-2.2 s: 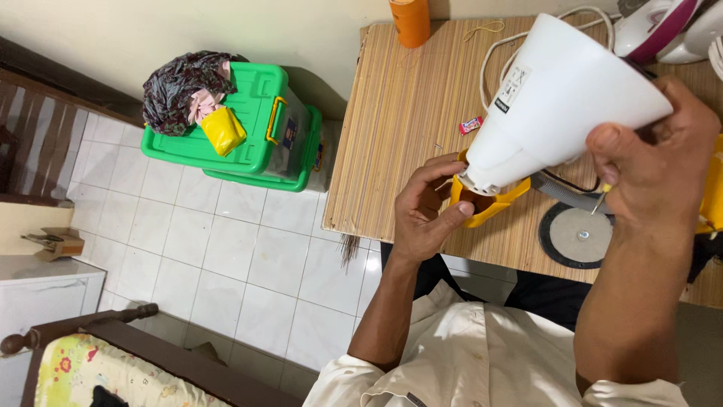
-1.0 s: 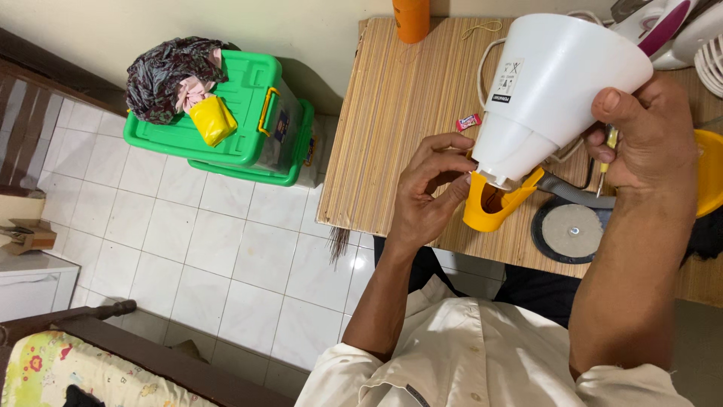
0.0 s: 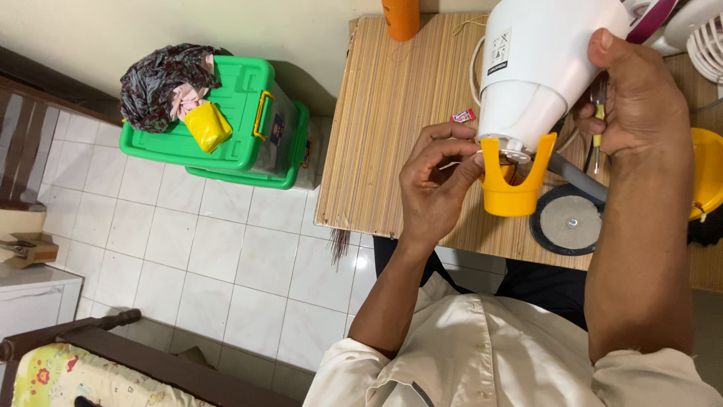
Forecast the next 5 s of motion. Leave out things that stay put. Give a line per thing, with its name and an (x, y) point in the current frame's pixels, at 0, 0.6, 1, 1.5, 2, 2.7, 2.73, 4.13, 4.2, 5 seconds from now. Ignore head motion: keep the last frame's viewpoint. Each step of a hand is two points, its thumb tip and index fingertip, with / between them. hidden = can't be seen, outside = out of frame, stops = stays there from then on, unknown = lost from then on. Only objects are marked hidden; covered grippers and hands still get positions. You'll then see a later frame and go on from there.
white conical lampshade: (542, 66) (545, 65) (559, 67) (566, 67) (590, 94) (604, 137) (605, 137) (616, 140) (621, 136) (630, 121)
yellow gooseneck lamp body with switch cap: (511, 192) (502, 190) (500, 192) (497, 188) (502, 188) (492, 190) (493, 189) (496, 183) stops
small tester screwdriver with red cap: (598, 122) (596, 123) (603, 127) (606, 132) (605, 173) hidden hidden hidden hidden hidden
left hand: (482, 159)/(480, 149) (476, 159)/(475, 146) (476, 158)/(474, 146) (493, 172)/(473, 140) (497, 182)/(471, 140) (495, 197)/(473, 147) (495, 197)/(474, 147) (506, 193)/(490, 144) (508, 195)/(492, 145) (524, 193)/(496, 144)
right hand: (596, 38)/(582, 51) (602, 51)/(582, 65) (617, 57)/(597, 74) (615, 69)/(603, 69) (625, 146)/(642, 120) (602, 210)/(658, 160) (602, 211)/(658, 161) (613, 212)/(668, 169) (622, 212)/(674, 166) (653, 167)/(673, 108)

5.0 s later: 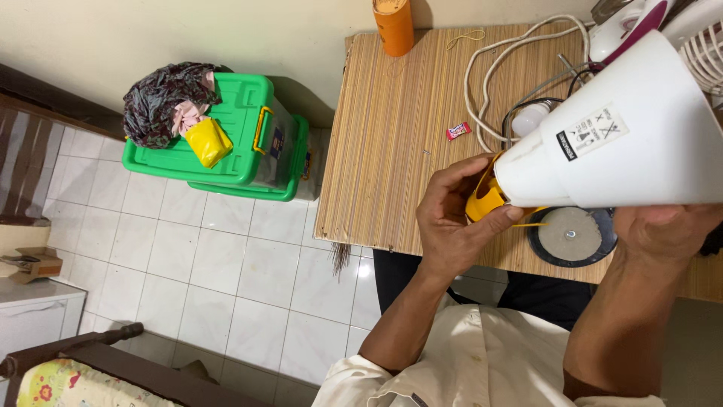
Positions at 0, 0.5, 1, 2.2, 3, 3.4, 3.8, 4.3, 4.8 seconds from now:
white conical lampshade: (616, 141) (556, 82) (519, 83) (447, 134) (431, 164) (436, 204) (428, 197) (424, 194) (413, 187)
yellow gooseneck lamp body with switch cap: (486, 201) (492, 202) (497, 208) (486, 235) (454, 186) (451, 182) (454, 180) (455, 175) (456, 171)
small tester screwdriver with red cap: hidden (598, 141) (577, 132) (536, 180) hidden hidden hidden (491, 180) (494, 173)
left hand: (516, 211)/(486, 163) (468, 193)/(464, 155) (459, 175)/(455, 150) (458, 211)/(473, 182) (444, 208)/(431, 158) (446, 213)/(427, 168) (443, 211)/(427, 167) (442, 216)/(422, 163) (438, 208)/(411, 183)
right hand: (640, 186)/(658, 127) (608, 94)/(592, 84) (575, 64)/(556, 80) (471, 120)/(477, 142) (538, 193)/(534, 177) (537, 191)/(529, 172) (476, 209)/(480, 160) (450, 199)/(457, 152) (458, 193)/(461, 149)

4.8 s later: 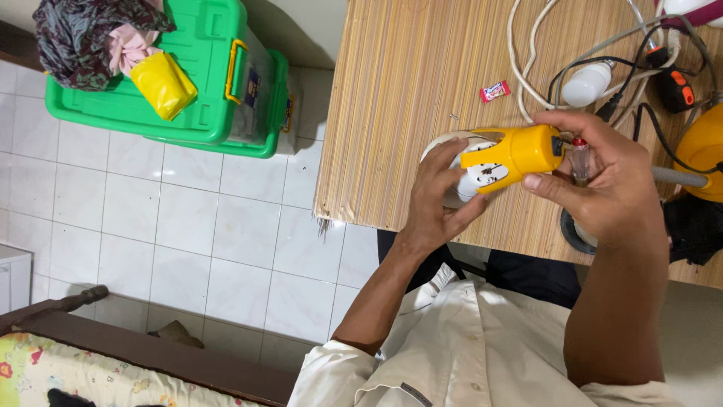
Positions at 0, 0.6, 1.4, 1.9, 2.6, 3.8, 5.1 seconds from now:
white conical lampshade: (461, 167) (459, 161) (449, 154) (448, 157) (452, 167) (467, 186) (460, 181)
yellow gooseneck lamp body with switch cap: (524, 153) (514, 157) (489, 160) (480, 162) (482, 160) (498, 151) (485, 164)
small tester screwdriver with red cap: (580, 161) (571, 168) (545, 171) hidden hidden (548, 158) (529, 178)
left hand: (487, 194)/(464, 164) (489, 194)/(470, 170) (489, 196)/(468, 174) (484, 193)/(455, 175) (481, 191)/(449, 155) (486, 196)/(457, 147) (500, 197)/(455, 134)
right hand: (523, 180)/(537, 124) (511, 186)/(533, 131) (488, 185)/(512, 139) (483, 189)/(498, 146) (479, 186)/(495, 142) (495, 181)/(503, 118) (488, 193)/(495, 138)

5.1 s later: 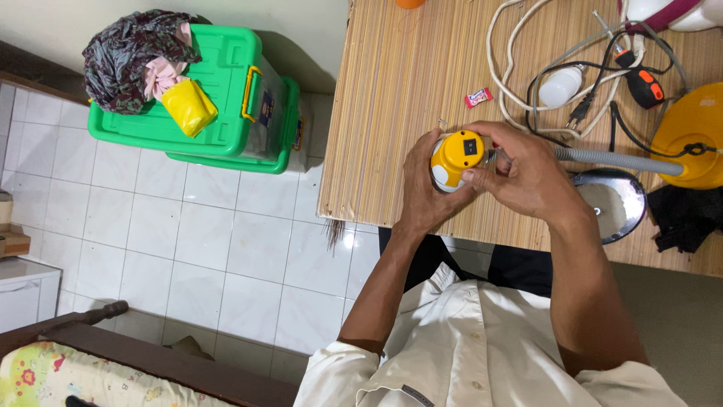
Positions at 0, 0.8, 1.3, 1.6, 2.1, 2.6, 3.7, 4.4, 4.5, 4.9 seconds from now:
white conical lampshade: (444, 173) (445, 174) (465, 175) (474, 178) (476, 179) (476, 181) (472, 176) (485, 152) (485, 148) (482, 147)
yellow gooseneck lamp body with switch cap: (461, 153) (463, 145) (491, 117) (500, 118) (502, 120) (502, 121) (508, 94) (513, 59) (509, 56) (501, 62)
small tester screwdriver with red cap: (500, 163) (505, 154) (544, 121) (558, 122) (564, 118) (566, 117) (566, 90) (555, 105) (551, 103) (543, 111)
left hand: (481, 186)/(436, 130) (474, 191)/(434, 132) (480, 197)/(445, 134) (486, 204)/(447, 138) (497, 203)/(443, 133) (496, 204)/(446, 136) (489, 195)/(431, 147) (505, 201)/(446, 140) (506, 208)/(447, 142) (502, 202)/(443, 142)
right hand: (465, 179)/(468, 129) (467, 171)/(469, 121) (492, 137)/(498, 91) (504, 136)/(509, 92) (516, 128)/(517, 95) (514, 131)/(513, 96) (515, 85)/(525, 66) (531, 31)/(533, 45) (522, 29)/(525, 47) (511, 34)/(514, 50)

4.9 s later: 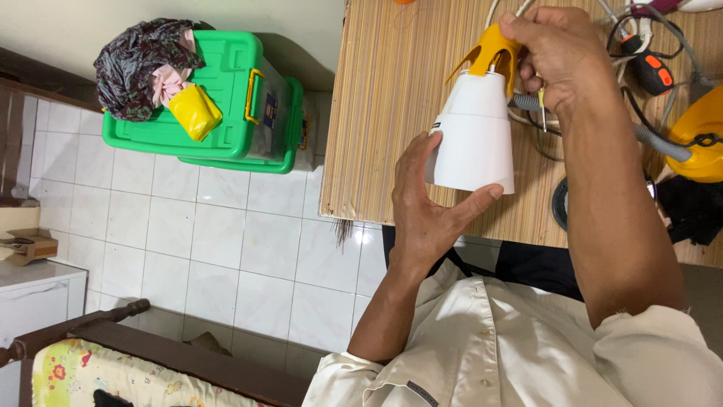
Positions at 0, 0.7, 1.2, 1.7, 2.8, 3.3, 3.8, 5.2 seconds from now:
white conical lampshade: (474, 138) (467, 136) (457, 139) (448, 149) (447, 157) (452, 176) (449, 188) (469, 159)
yellow gooseneck lamp body with switch cap: (495, 49) (489, 57) (478, 73) (471, 92) (451, 102) (465, 107) (469, 117) (494, 66)
small tester screwdriver with red cap: (541, 97) (533, 93) (528, 100) (519, 120) (499, 119) (508, 103) (519, 121) (552, 55)
left hand: (498, 193)/(435, 134) (499, 188)/(434, 140) (487, 187)/(425, 146) (465, 178)/(419, 147) (463, 189)/(417, 155) (467, 213)/(420, 168) (464, 225)/(401, 181) (482, 211)/(413, 164)
right hand: (504, 19)/(508, 36) (499, 22)/(498, 36) (482, 48)/(481, 63) (473, 69)/(475, 82) (448, 80)/(447, 79) (473, 107)/(475, 84) (479, 128)/(489, 108) (512, 43)/(519, 41)

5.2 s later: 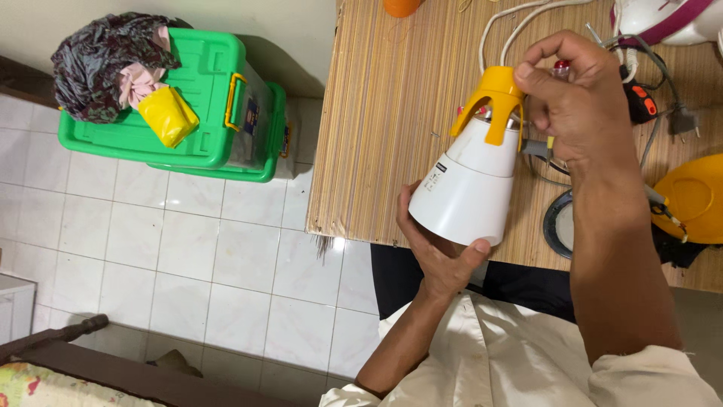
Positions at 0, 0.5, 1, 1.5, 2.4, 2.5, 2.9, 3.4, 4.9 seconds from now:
white conical lampshade: (469, 187) (458, 192) (458, 194) (453, 193) (440, 191) (445, 197) (436, 192) (458, 158) (466, 157)
yellow gooseneck lamp body with switch cap: (497, 93) (490, 118) (489, 126) (487, 132) (467, 176) (458, 178) (453, 178) (452, 178) (456, 184)
small tester screwdriver with red cap: (558, 86) (554, 106) (551, 117) (536, 145) hidden hidden hidden (511, 214) (574, 164)
left hand: (484, 243)/(409, 187) (474, 241)/(402, 187) (472, 243)/(404, 187) (465, 233)/(408, 173) (463, 220)/(432, 147) (473, 220)/(447, 147) (476, 206)/(446, 146) (482, 199)/(447, 148) (484, 192)/(457, 150)
right hand: (517, 71)/(525, 69) (507, 98)/(513, 97) (507, 108)/(512, 109) (493, 144)/(503, 125) (467, 195)/(475, 186) (467, 197)/(467, 188) (457, 196)/(462, 187) (472, 197)/(479, 174) (590, 176)/(595, 172)

